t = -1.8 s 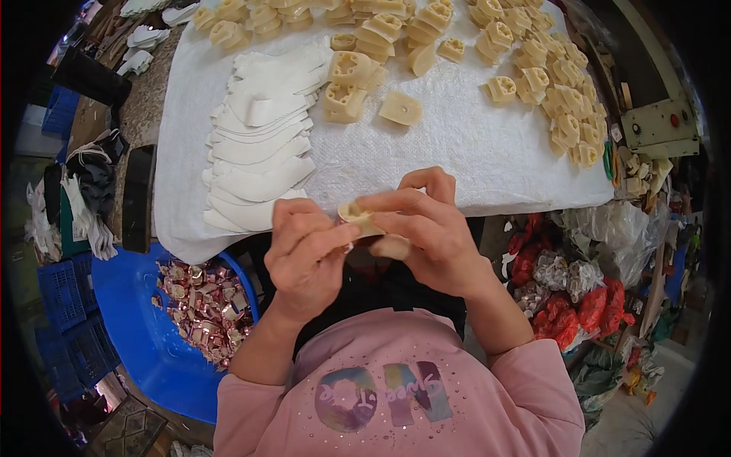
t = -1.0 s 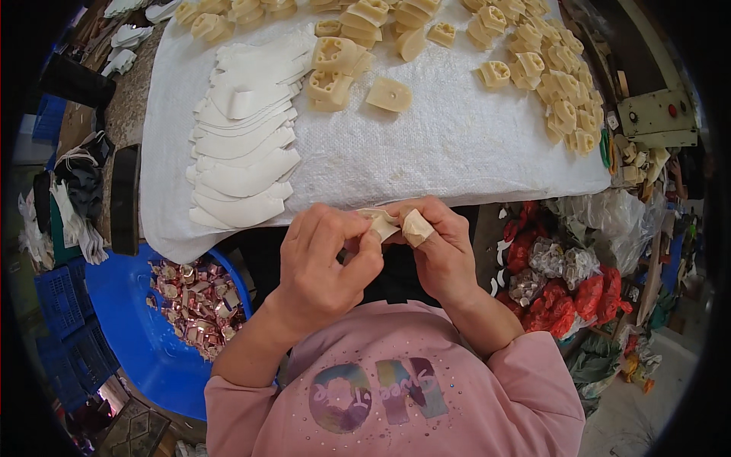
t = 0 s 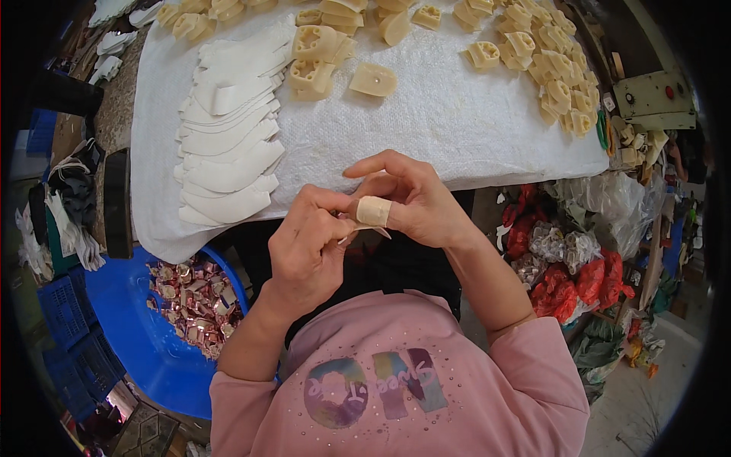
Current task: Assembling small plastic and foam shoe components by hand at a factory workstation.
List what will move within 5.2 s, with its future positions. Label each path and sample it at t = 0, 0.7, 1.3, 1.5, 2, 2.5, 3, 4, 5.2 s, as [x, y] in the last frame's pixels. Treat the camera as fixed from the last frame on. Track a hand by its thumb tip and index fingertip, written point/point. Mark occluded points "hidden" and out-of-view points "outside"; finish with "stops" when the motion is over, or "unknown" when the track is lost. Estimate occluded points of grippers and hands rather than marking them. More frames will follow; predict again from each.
beige plastic shoe heel: [361, 227] [363, 202] [381, 203] [377, 206] [367, 229] [362, 220] [353, 210] [367, 214] [362, 207]
white and metallic pink heel wrap: [348, 222] [359, 199] [366, 195] [358, 203] [357, 203] [356, 203] [337, 195] [347, 201] [347, 193]
left hand: [350, 225]/[346, 227] [367, 211]/[355, 198] [379, 235]/[376, 221] [354, 218]/[363, 164] [332, 212]/[364, 167] [335, 204]/[335, 157] [337, 205]/[333, 158] [359, 222]/[338, 158] [351, 208]/[335, 147]
right hand: [359, 215]/[348, 183] [378, 200]/[373, 186] [386, 216]/[374, 155] [381, 225]/[379, 159] [377, 187]/[355, 182] [360, 221]/[335, 193] [361, 208]/[336, 182] [380, 192]/[352, 190] [371, 217]/[352, 163]

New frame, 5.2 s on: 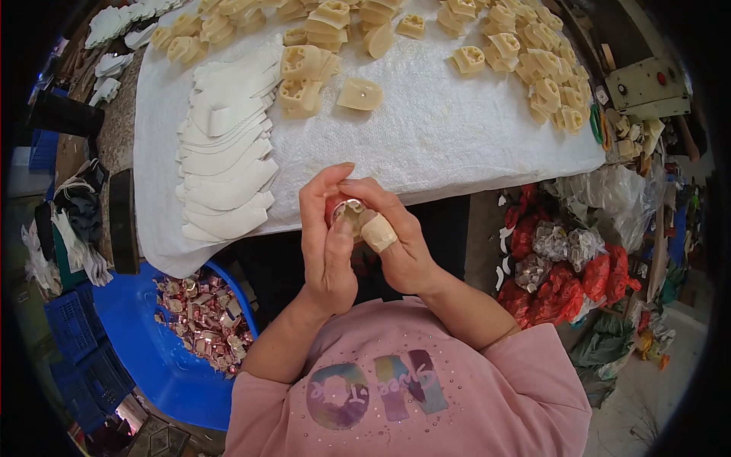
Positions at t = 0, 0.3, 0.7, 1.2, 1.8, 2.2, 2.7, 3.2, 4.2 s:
beige plastic shoe heel: [352, 218] [348, 209] [348, 205] [320, 195] [357, 201] [367, 229] [367, 224] [365, 218] [356, 221]
white and metallic pink heel wrap: [337, 206] [333, 196] [332, 199] [331, 188] [367, 206] [356, 246] [359, 206] [363, 193] [362, 214]
left hand: [341, 220]/[324, 162] [309, 202]/[334, 157] [301, 201]/[336, 158] [266, 181]/[321, 144] [383, 235]/[340, 173] [364, 239]/[360, 195] [387, 230]/[359, 202] [390, 212]/[352, 200] [360, 233]/[359, 220]
right hand: [360, 228]/[339, 178] [379, 206]/[337, 177] [365, 195]/[338, 176] [399, 170]/[362, 148] [368, 209]/[363, 186] [376, 202]/[377, 210] [380, 196]/[365, 201] [386, 193]/[357, 186] [371, 227]/[356, 200]

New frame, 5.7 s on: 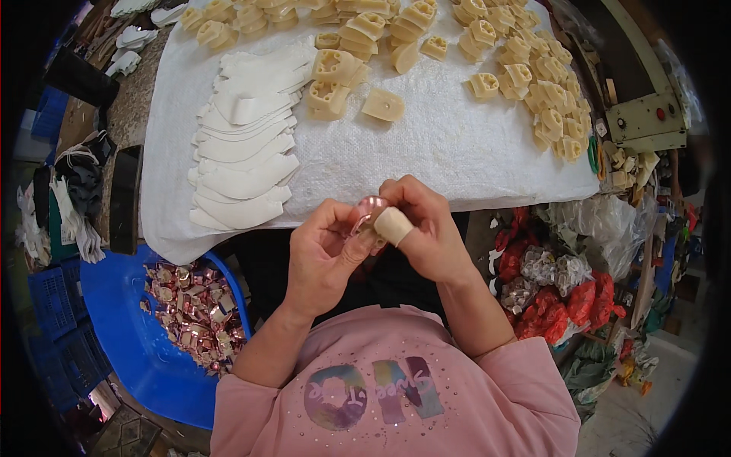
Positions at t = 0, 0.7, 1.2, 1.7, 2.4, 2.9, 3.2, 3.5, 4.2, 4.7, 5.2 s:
beige plastic shoe heel: [383, 105] [383, 105] [383, 105] [383, 105] [383, 105] [383, 105] [372, 112] [362, 111] [406, 157] [377, 221] [374, 226]
white and metallic pink heel wrap: [257, 86] [257, 86] [257, 86] [250, 88] [267, 83] [337, 178] [317, 180] [322, 180] [325, 186] [340, 199] [341, 203]
left hand: [370, 237]/[363, 224] [176, 303]/[163, 290] [227, 185]/[222, 154] [242, 173]/[237, 143] [223, 170]/[217, 147] [322, 190]/[337, 174] [290, 180]/[314, 157] [296, 184]/[316, 158] [296, 186]/[327, 169] [320, 206]/[352, 185] [326, 217]/[353, 188]
right hand: [379, 211]/[371, 212] [304, 150]/[292, 125] [278, 110]/[262, 97] [278, 112]/[252, 97] [283, 94]/[280, 65] [375, 164]/[372, 131] [398, 139]/[392, 107] [392, 122]/[383, 88] [424, 180]/[408, 148] [385, 218]/[395, 203] [379, 223]/[387, 209]

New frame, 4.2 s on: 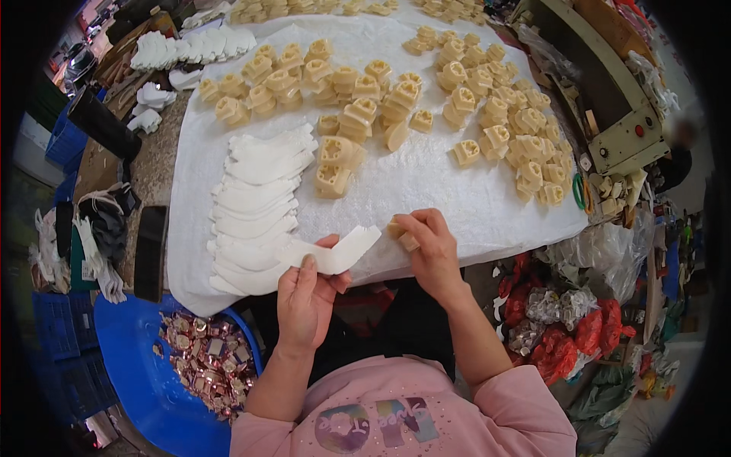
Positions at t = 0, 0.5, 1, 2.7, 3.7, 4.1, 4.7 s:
beige plastic shoe heel: [399, 227] [373, 286] [371, 290] [359, 292] [355, 285] [375, 291] [370, 292]
white and metallic pink heel wrap: [331, 257] [343, 269] [345, 273] [359, 287] [375, 263] [384, 280] [382, 275]
left hand: [308, 257]/[333, 242] [328, 275]/[354, 256] [333, 284]/[354, 258] [360, 289]/[354, 288] [347, 293]/[346, 297] [363, 300]/[363, 302] [365, 304]/[360, 299]
right hand: [416, 245]/[400, 220] [380, 282]/[385, 272] [377, 286]/[380, 276] [378, 299]/[370, 293] [391, 283]/[382, 276] [406, 289]/[383, 278] [408, 266]/[385, 268]

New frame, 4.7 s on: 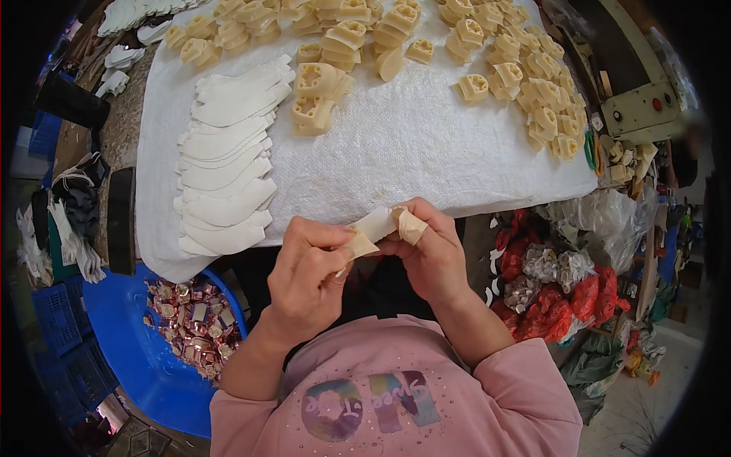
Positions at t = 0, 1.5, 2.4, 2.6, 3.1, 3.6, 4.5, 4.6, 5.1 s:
beige plastic shoe heel: [359, 246] [359, 230] [370, 232] [373, 232] [365, 257] [369, 261] [346, 238] [351, 235] [362, 231]
white and metallic pink heel wrap: [372, 225] [362, 218] [354, 234] [354, 239] [351, 237] [353, 248] [329, 225] [348, 227] [349, 254]
left hand: [352, 259]/[346, 255] [356, 234]/[346, 222] [372, 259]/[366, 250] [368, 273]/[361, 217] [351, 249]/[361, 207] [358, 268]/[353, 203] [285, 248]/[321, 179] [363, 261]/[318, 182] [366, 253]/[355, 203]
right hand: [405, 213]/[377, 215] [374, 233]/[363, 217] [379, 243]/[361, 194] [378, 243]/[378, 185] [372, 233]/[357, 223] [360, 247]/[341, 239] [368, 235]/[353, 202] [357, 240]/[366, 203] [387, 202]/[371, 209]

